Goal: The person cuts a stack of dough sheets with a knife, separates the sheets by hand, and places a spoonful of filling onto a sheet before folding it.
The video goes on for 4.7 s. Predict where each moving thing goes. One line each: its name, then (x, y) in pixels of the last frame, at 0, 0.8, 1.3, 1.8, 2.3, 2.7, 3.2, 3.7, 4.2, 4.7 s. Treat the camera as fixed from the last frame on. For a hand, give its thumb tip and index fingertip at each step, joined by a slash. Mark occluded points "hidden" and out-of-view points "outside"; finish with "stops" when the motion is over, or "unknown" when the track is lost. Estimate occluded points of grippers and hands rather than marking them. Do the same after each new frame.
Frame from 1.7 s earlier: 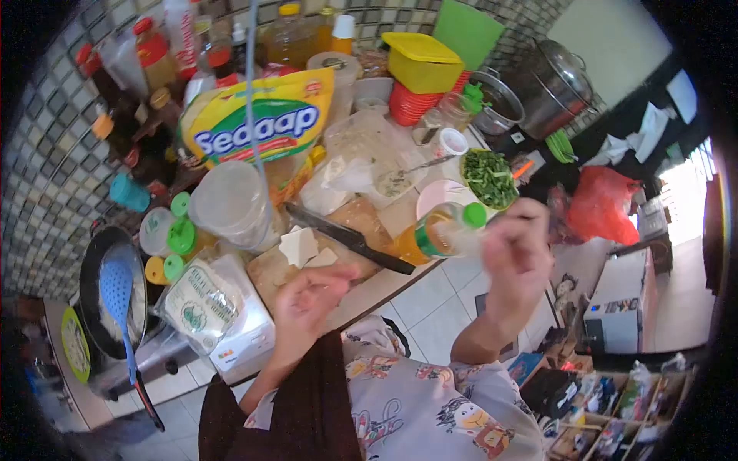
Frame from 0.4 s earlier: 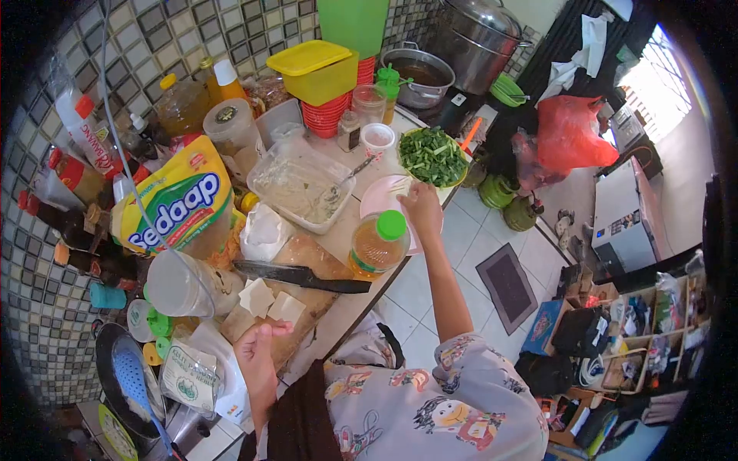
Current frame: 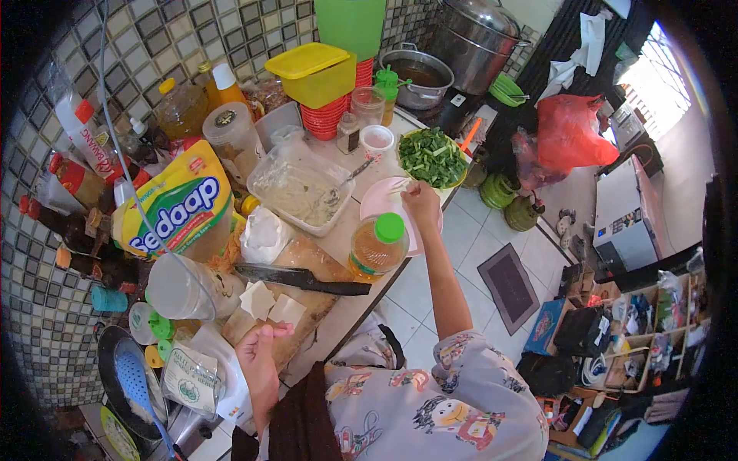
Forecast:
square dough sheet: (287, 310) (287, 310) (287, 310) (284, 317) (281, 333) (265, 332) (271, 324) (272, 322) (271, 318) (273, 301)
metal fork: (352, 176) (352, 176) (352, 176) (352, 176) (352, 176) (352, 176) (332, 171) (326, 185) (335, 166) (352, 154)
left hand: (265, 326)/(284, 333) (255, 327)/(264, 330) (241, 341)/(259, 354) (266, 337)/(269, 336) (271, 338)/(271, 328) (257, 328)/(254, 327) (251, 318)/(259, 314) (251, 315)/(259, 311) (248, 316)/(257, 307) (251, 322)/(254, 297)
right hand: (404, 193)/(412, 191) (420, 180)/(425, 176) (353, 299)/(351, 291) (283, 303)/(285, 296) (282, 324)/(275, 313) (375, 155)/(382, 154) (333, 152)/(342, 154) (329, 161)/(325, 166) (359, 142)/(349, 146) (403, 121)/(385, 119)

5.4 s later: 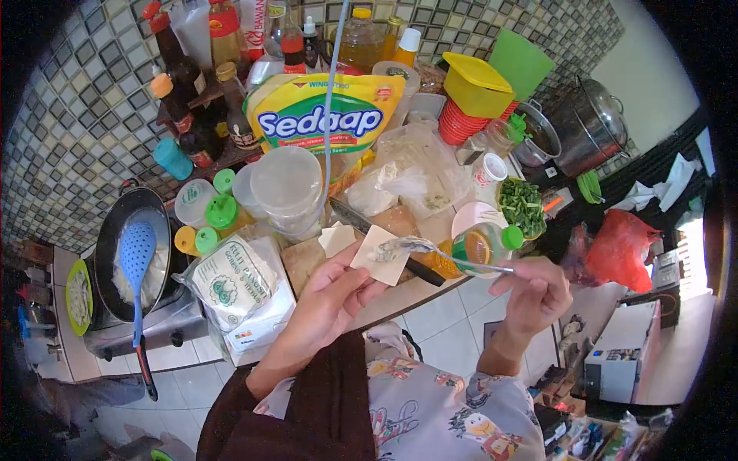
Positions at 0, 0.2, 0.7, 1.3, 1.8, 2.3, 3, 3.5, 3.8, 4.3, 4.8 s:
square dough sheet: (382, 255) (382, 253) (379, 253) (378, 253) (380, 252) (373, 255) (367, 244) (367, 243) (388, 241) (395, 253) (394, 256)
metal fork: (452, 259) (460, 266) (461, 285) (452, 295) (464, 264) (497, 166) (455, 172) (472, 167) (500, 167) (468, 227) (468, 257)
left hand: (367, 270)/(378, 240) (365, 269)/(375, 238) (362, 271)/(370, 238) (363, 270)/(372, 237) (368, 271)/(378, 240) (349, 252)/(367, 242) (346, 240)/(361, 235) (346, 244)/(361, 234) (375, 254)/(384, 234) (380, 268)/(395, 250) (380, 271)/(395, 249)
right hand: (541, 273)/(516, 265) (537, 309)/(518, 288) (530, 352)/(516, 325) (526, 352)/(510, 327) (536, 325)/(525, 301) (534, 161)/(523, 157) (468, 157)/(464, 160) (509, 157)/(499, 156) (549, 157)/(537, 155) (544, 215)/(516, 216) (558, 289)/(526, 267)

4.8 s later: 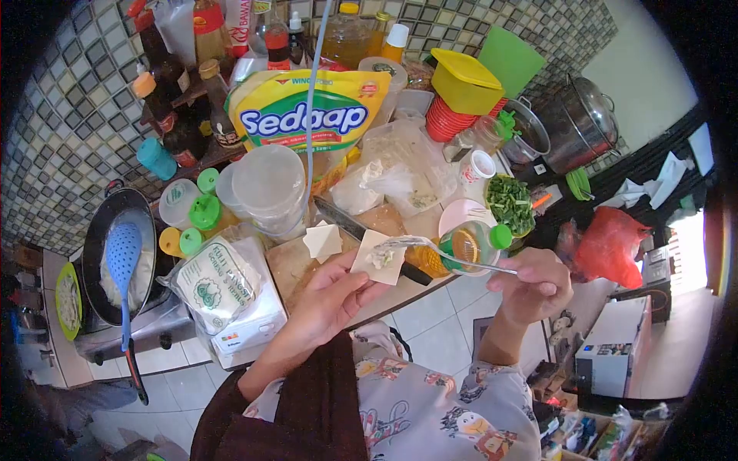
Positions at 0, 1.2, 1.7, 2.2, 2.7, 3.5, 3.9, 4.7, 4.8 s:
square dough sheet: (379, 257) (340, 260) (346, 270) (352, 276) (350, 276) (346, 272) (345, 271) (352, 279) (352, 279)
metal fork: (454, 259) (451, 185) stops
left hand: (365, 273)/(380, 250) (312, 255)/(338, 246) (320, 267)/(340, 255) (351, 290)/(358, 263) (360, 286)/(363, 272) (351, 281)/(350, 269) (348, 278)/(347, 268) (355, 288)/(353, 269) (354, 285)/(350, 262)
right hand: (549, 292)/(516, 268) (519, 229)/(525, 220) (371, 287)/(372, 276) (371, 283)/(375, 277) (366, 279)/(379, 268) (365, 281)/(374, 276) (368, 279)/(372, 268) stops

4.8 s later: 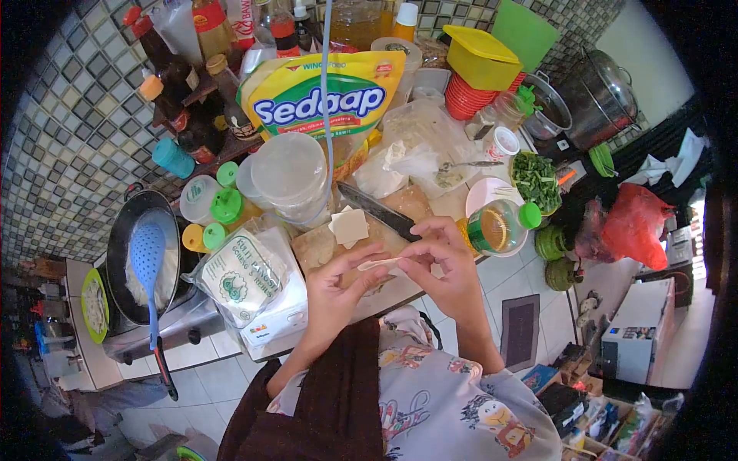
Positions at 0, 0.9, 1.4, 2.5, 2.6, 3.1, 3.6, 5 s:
square dough sheet: (379, 265) (392, 259) (582, 226) (502, 196) (502, 196) (502, 196) (502, 196) hidden
square dough sheet: (348, 226) (348, 226) (348, 226) (348, 226) (348, 226) (348, 226) (347, 225) (350, 256)
metal fork: (475, 164) (475, 164) (475, 164) (475, 164) (475, 164) (475, 164) (475, 164) (450, 136)
left hand: (381, 271)/(377, 247) (404, 284)/(397, 248) (394, 273)/(397, 265) (348, 252)/(353, 258) (339, 251)/(344, 258) (320, 255)/(341, 277) (319, 252)/(342, 269) (361, 245)/(364, 245)
right hand: (402, 265)/(404, 256) (411, 256)/(411, 255) (584, 234)/(583, 232) (546, 192)/(548, 190) (582, 204)/(583, 199) (376, 246)/(367, 235) (373, 231)/(370, 226) (463, 130)/(460, 128)

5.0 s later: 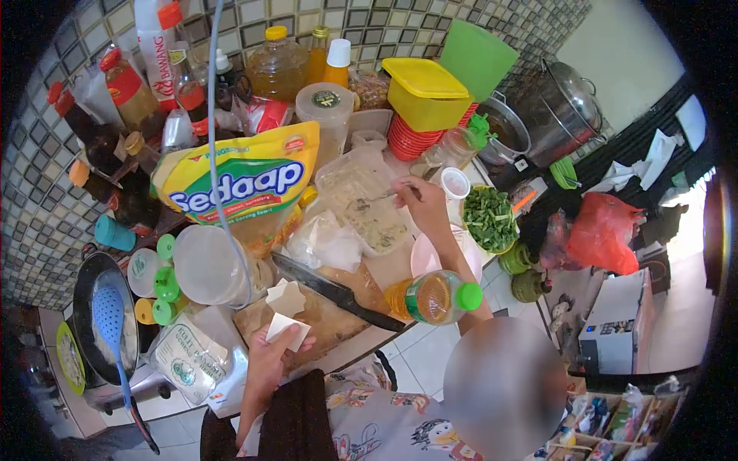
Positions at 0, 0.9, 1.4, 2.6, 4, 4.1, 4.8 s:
square dough sheet: (287, 332) (289, 330) (294, 320) (302, 316) (310, 346) stops
metal fork: (384, 198) (393, 205) (400, 201) (435, 183) (364, 412) (369, 415) (369, 421)
left hand: (294, 327)/(299, 323) (295, 326)/(302, 323) (282, 319)/(298, 305) (293, 337)/(301, 304) (303, 370)/(316, 338) stops
right hand: (400, 187)/(398, 184) (419, 176)/(408, 185) (429, 176)/(420, 183) (481, 176)/(466, 177) outside/(420, 448) outside/(426, 450) outside/(434, 455)

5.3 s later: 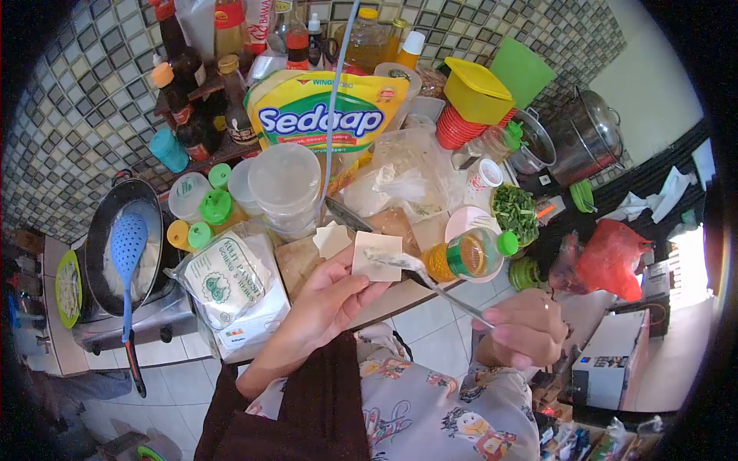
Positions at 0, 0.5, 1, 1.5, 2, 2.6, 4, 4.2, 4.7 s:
square dough sheet: (377, 256) (378, 257) (379, 257) (373, 260) (352, 264) (346, 271) (345, 283) (342, 284) (340, 275)
metal fork: (450, 297) (453, 295) (452, 272) (516, 180) (457, 194) (444, 198) stops
left hand: (368, 276)/(383, 246) (370, 278)/(384, 248) (370, 279)/(384, 248) (355, 267)/(375, 246) (323, 249)/(356, 242) (319, 258)/(350, 252) (355, 289)/(357, 258) (356, 291)/(350, 253) (353, 281)/(341, 246)
right hand: (516, 372)/(504, 332) (519, 366)/(505, 329) (550, 324)/(519, 290) (567, 186)/(551, 178) (483, 187)/(474, 188) (433, 285)/(438, 276) (363, 287)/(371, 267) stops

